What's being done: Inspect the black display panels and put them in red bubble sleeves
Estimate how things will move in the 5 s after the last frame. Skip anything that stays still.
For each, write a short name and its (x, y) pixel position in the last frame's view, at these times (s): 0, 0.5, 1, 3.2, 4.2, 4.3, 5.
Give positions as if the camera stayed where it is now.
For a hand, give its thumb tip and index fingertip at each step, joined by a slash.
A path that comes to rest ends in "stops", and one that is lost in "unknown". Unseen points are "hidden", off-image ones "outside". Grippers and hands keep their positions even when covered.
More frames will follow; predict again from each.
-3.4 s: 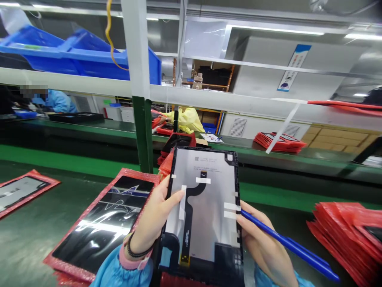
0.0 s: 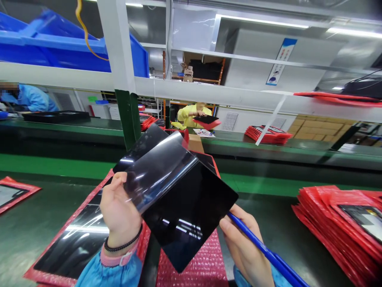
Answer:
black display panel with protective film: (174, 195) (174, 200) (182, 218) (218, 225) (219, 220) (209, 218) (195, 227)
blue pen: (269, 254) (292, 262) (276, 252) (290, 227) (260, 208) (257, 209) (261, 209)
right hand: (220, 216)/(214, 197) (237, 219)/(225, 220) (224, 217)/(215, 210) (245, 215)/(253, 224) (236, 197)/(251, 189) (233, 193)/(244, 185) unknown

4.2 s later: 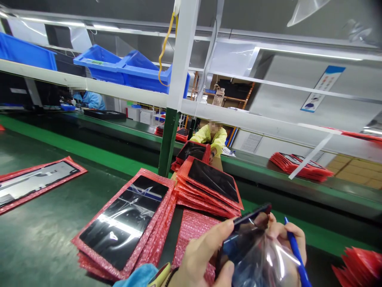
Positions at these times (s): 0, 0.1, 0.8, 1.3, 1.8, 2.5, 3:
black display panel with protective film: (251, 251) (239, 245) (234, 256) (236, 259) (232, 275) (196, 279) (155, 261)
blue pen: (297, 254) (293, 253) (297, 255) (299, 256) (296, 269) outside outside
red bubble sleeve: (192, 231) (192, 231) (192, 231) (192, 231) (192, 231) (192, 231) outside
left hand: (230, 268)/(227, 223) (229, 259)/(225, 211) (210, 207)/(208, 186) (220, 226)/(209, 184) (206, 212)/(207, 195) (187, 251)/(186, 249) (163, 234)/(166, 208)
right hand: (268, 232)/(286, 228) (264, 226)/(276, 220) unknown

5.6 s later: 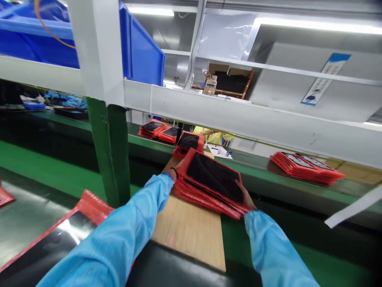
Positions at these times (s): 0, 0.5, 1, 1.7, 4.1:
black display panel with protective film: (48, 255) (48, 255) (55, 268) outside (193, 199)
red bubble sleeve: (90, 207) (90, 207) (90, 207) outside (163, 188)
stack of panels in red sleeves: (210, 183) (199, 169) (196, 167) stops
stack of panels in red sleeves: (57, 251) (57, 251) (57, 251) outside (183, 204)
right hand: (232, 180)/(228, 179) (217, 164)/(214, 164) (221, 182)/(219, 179) outside unknown

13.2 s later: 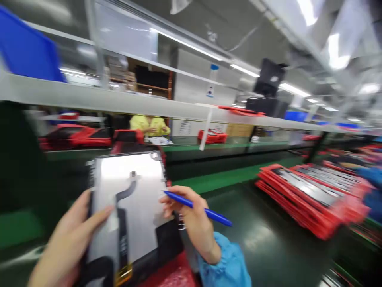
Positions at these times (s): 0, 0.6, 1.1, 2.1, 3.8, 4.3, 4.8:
black display panel with protective film: (130, 214) (124, 218) (123, 220) (114, 205) (153, 221) (153, 203) (157, 207)
blue pen: (197, 208) (197, 227) (195, 227) (202, 222) hidden (200, 230) (212, 229)
left hand: (118, 202)/(113, 191) (104, 204)/(103, 183) (102, 203)/(101, 184) (93, 213)/(87, 191) (129, 240)/(146, 233) (136, 284)/(162, 278) (98, 203)/(96, 209)
right hand: (195, 195)/(169, 192) (162, 215)/(177, 234) (164, 214)/(178, 233) (178, 187)/(170, 183) unknown

